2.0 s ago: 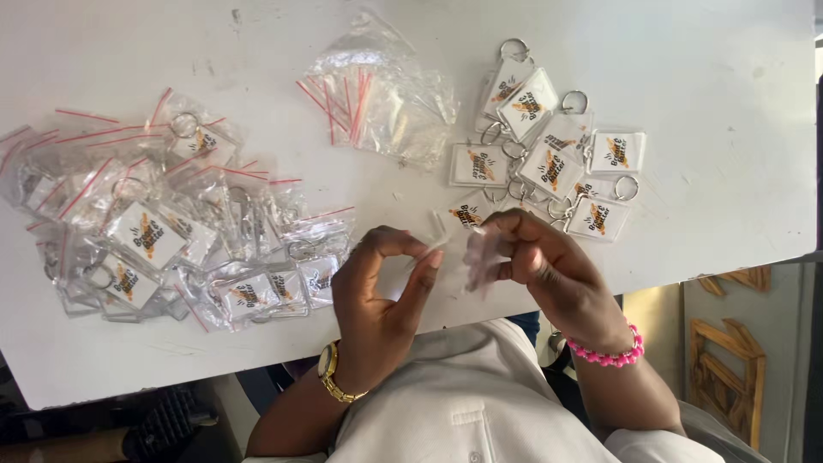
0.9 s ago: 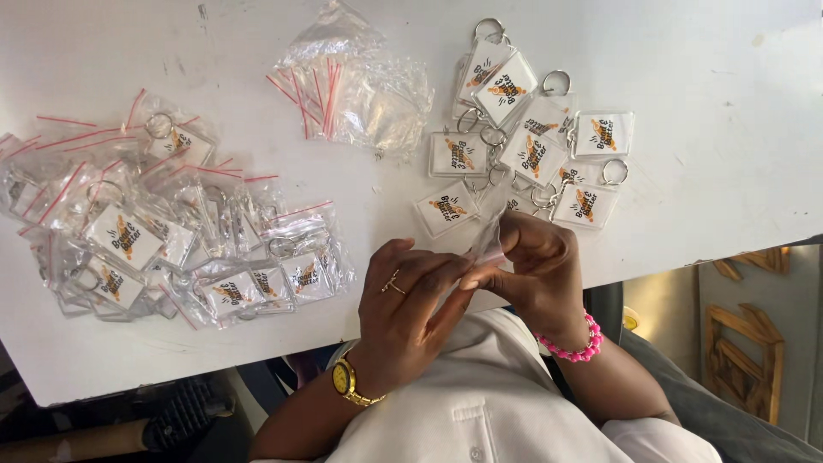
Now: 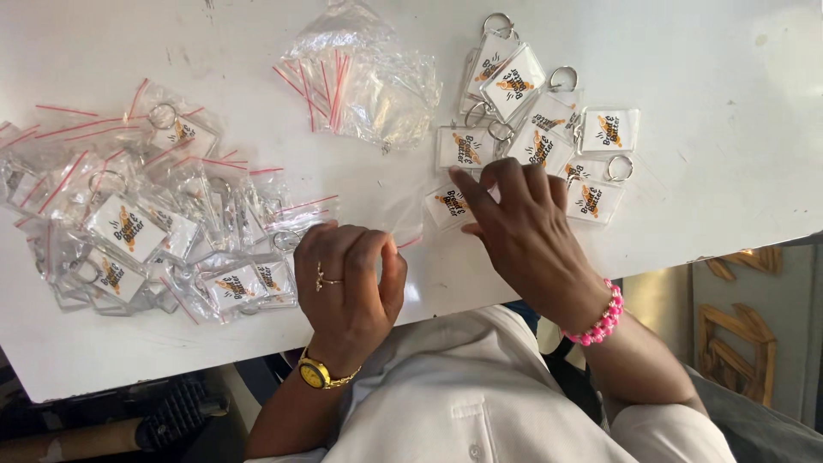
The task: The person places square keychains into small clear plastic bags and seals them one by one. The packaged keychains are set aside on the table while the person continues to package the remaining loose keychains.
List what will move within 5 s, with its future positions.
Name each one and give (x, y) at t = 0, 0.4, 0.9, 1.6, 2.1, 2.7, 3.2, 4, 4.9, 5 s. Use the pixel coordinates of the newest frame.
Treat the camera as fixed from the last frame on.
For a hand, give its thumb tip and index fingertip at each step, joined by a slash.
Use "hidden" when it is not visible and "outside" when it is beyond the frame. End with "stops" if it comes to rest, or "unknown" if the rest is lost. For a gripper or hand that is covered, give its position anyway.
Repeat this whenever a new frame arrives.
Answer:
small clear zip bag: (392, 221) (401, 207) (433, 229) (440, 233) (459, 274) (471, 275) (494, 282) (474, 293) (293, 287) (253, 281)
square logo keychain: (449, 203) (466, 191) (472, 280) (437, 226) (463, 279) (472, 274) (498, 281) (474, 296) (302, 287) (269, 283)
left hand: (382, 246)/(382, 237) (396, 232)/(386, 234) (432, 238)/(428, 239) (434, 254)/(434, 253) (448, 292)/(442, 293) (447, 277)/(448, 276) (457, 290)/(459, 287) (457, 297)/(458, 296) (257, 284)/(271, 277) (224, 268)/(226, 255)
right hand: (470, 223)/(454, 171) (461, 191)/(449, 183) (478, 262)/(477, 258) (490, 250)/(502, 205) (480, 268)/(474, 254) (488, 255)/(498, 266) (533, 260)/(529, 265) (496, 286)/(497, 283) (461, 249)/(467, 257) (445, 251)/(449, 254)

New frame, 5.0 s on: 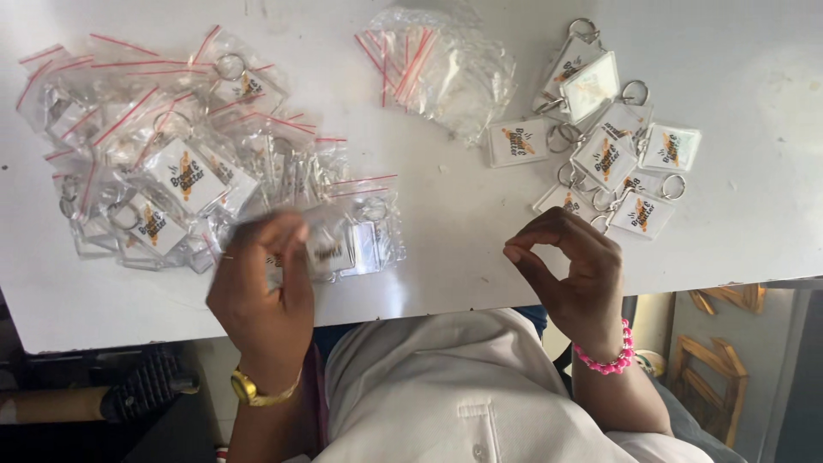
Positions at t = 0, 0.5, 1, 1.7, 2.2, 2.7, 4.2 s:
small clear zip bag: (321, 247) (323, 229) stops
small clear zip bag: hidden hidden (455, 96) (455, 215) (586, 217) (588, 217) (563, 264)
small clear zip bag: hidden hidden hidden (442, 217) (476, 128) (476, 77) hidden
left hand: (293, 229)/(296, 217) (335, 249)/(337, 235) (395, 263)/(408, 244) (426, 243)/(431, 227) (440, 163)/(444, 162) (427, 123)/(344, 56) (586, 284)/(559, 272)
right hand: (509, 243)/(513, 247) (489, 204)/(492, 209) (466, 103)/(456, 104) (484, 232)/(470, 230) (606, 212)/(606, 218) (611, 243)/(598, 243) (574, 277)/(584, 284)

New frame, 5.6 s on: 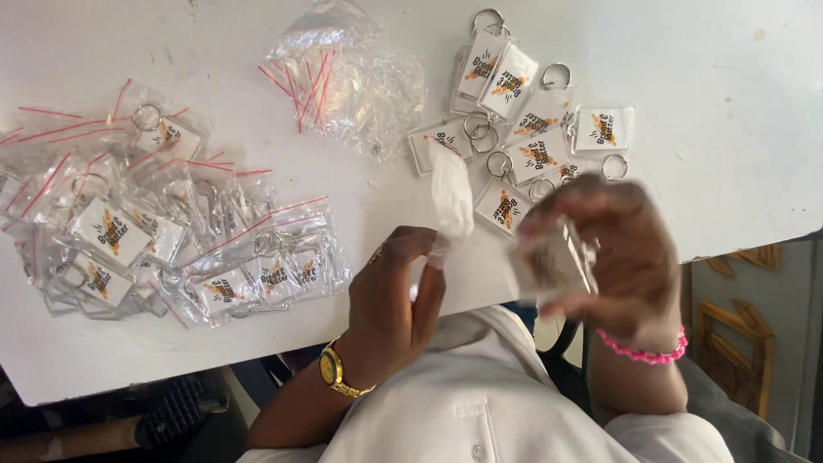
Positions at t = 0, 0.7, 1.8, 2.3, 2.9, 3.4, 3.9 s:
small clear zip bag: (450, 199) (463, 238) (456, 264) (469, 326) (472, 294) (340, 310) (245, 256)
square logo keychain: (550, 264) (512, 280) (455, 267) (465, 334) (469, 303) (339, 314) (253, 271)
left hand: (431, 264)/(439, 243) (453, 276)/(458, 259) (448, 286)/(444, 280) (452, 317)/(432, 306) (437, 295)/(440, 298) (295, 283)/(303, 285) (151, 271)/(141, 256)
right hand: (546, 314)/(572, 205) (492, 316)/(533, 254) (481, 313)/(499, 250) (489, 311)/(482, 307) (485, 287)/(484, 286) (434, 284)/(441, 259) (408, 287)/(409, 276)

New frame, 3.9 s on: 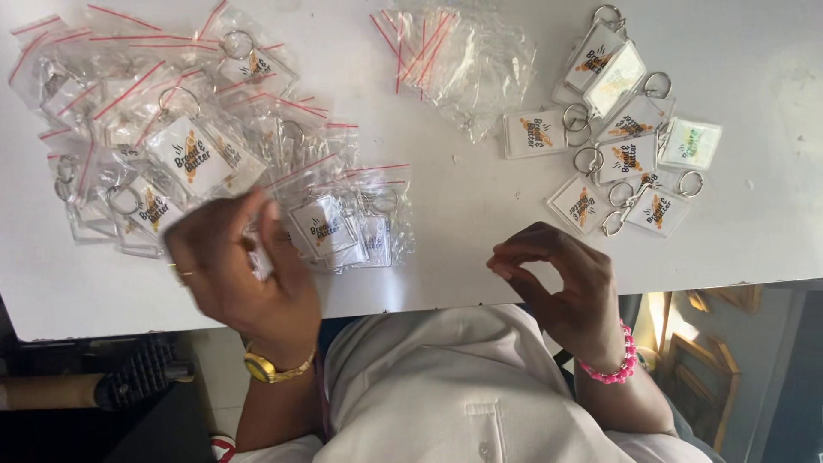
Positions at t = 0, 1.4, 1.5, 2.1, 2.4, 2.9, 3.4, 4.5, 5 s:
small clear zip bag: hidden (490, 214) (498, 227) (564, 231) (546, 224) (569, 239) (566, 231) (580, 208) (566, 192)
left hand: (259, 204)/(251, 187) (454, 219)/(466, 224) (488, 250)/(484, 255) (545, 255)/(537, 252) (563, 290)/(582, 271) (564, 255)/(578, 242) (542, 243)/(542, 236) (543, 236)/(557, 224) (532, 222)/(539, 211)
right hand: (496, 266)/(502, 255) (543, 231)/(508, 232) (547, 247)/(523, 249) (562, 258)/(555, 248) (575, 244)/(569, 246) (550, 253)/(573, 259) (567, 243)/(563, 241) (555, 235)/(570, 242) (627, 178)/(625, 132)

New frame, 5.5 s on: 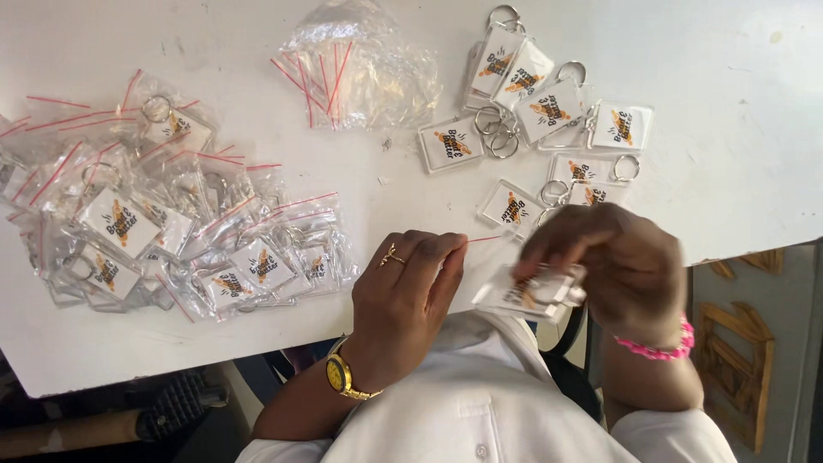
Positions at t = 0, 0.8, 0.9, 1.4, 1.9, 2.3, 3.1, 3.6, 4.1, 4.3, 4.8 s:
small clear zip bag: (476, 221) (462, 281) (461, 282) (473, 289) (481, 280) (476, 287) (388, 289) (350, 251) (314, 246) stops
square logo keychain: (525, 293) (462, 283) (460, 284) (471, 297) (479, 282) (477, 293) (389, 297) (356, 266) (320, 264) stops
left hand: (456, 248)/(458, 242) (454, 267)/(459, 265) (462, 271)/(458, 270) (459, 301)/(458, 298) (458, 280)/(464, 275) (465, 291)/(465, 282) (353, 290)/(353, 273) (245, 251)/(244, 248) (234, 289)/(233, 279) (266, 304)/(257, 293) (261, 295)/(254, 281)
right hand: (558, 265)/(564, 267) (494, 262)/(482, 259) (490, 269)/(478, 255) (502, 278)/(484, 270) (499, 269)/(511, 272) (482, 282)/(485, 285) (400, 303)/(413, 301) (365, 273)/(372, 267) (375, 225)/(378, 213) (368, 170)/(372, 151) (376, 104)/(365, 98)

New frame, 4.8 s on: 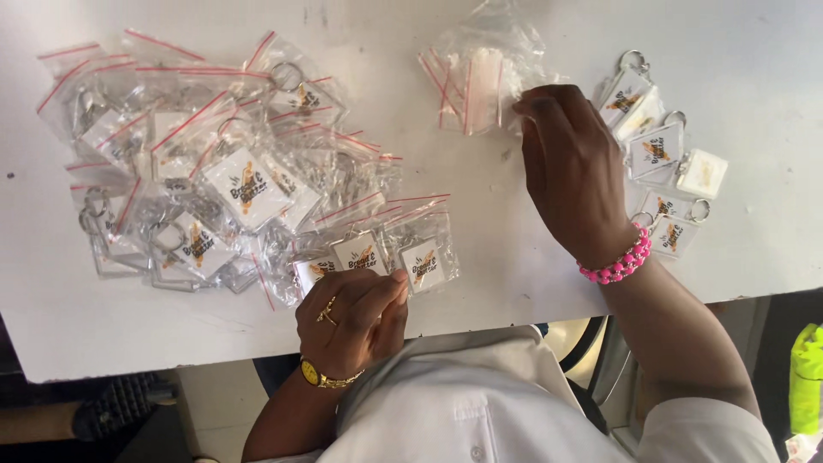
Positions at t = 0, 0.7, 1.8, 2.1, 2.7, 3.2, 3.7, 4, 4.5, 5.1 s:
small clear zip bag: (504, 93) (528, 290) (624, 282) (626, 304) (631, 263) (598, 292) (597, 283) (604, 280) (569, 231) (579, 235)
square logo keychain: (603, 232) (603, 232) (603, 232) (603, 232) (603, 232) (603, 232) (603, 232) (603, 232) (599, 231) (558, 302)
left hand: (394, 289)/(398, 275) (549, 340)/(539, 272) (638, 334)/(616, 308) (632, 320)/(633, 308) (596, 297)/(610, 295) (595, 309)/(605, 303) (569, 291)/(577, 298) (586, 293)/(586, 285) (550, 259)/(563, 256) (563, 271)/(566, 259)
right hand: (531, 118)/(520, 110) (563, 285)/(561, 286) (613, 307)/(618, 315) (610, 293)/(619, 308) (595, 319)/(625, 285) (600, 304)/(607, 289) (627, 291)/(626, 297) (604, 284)/(613, 292) (596, 242)/(623, 203) (588, 319)/(580, 300)

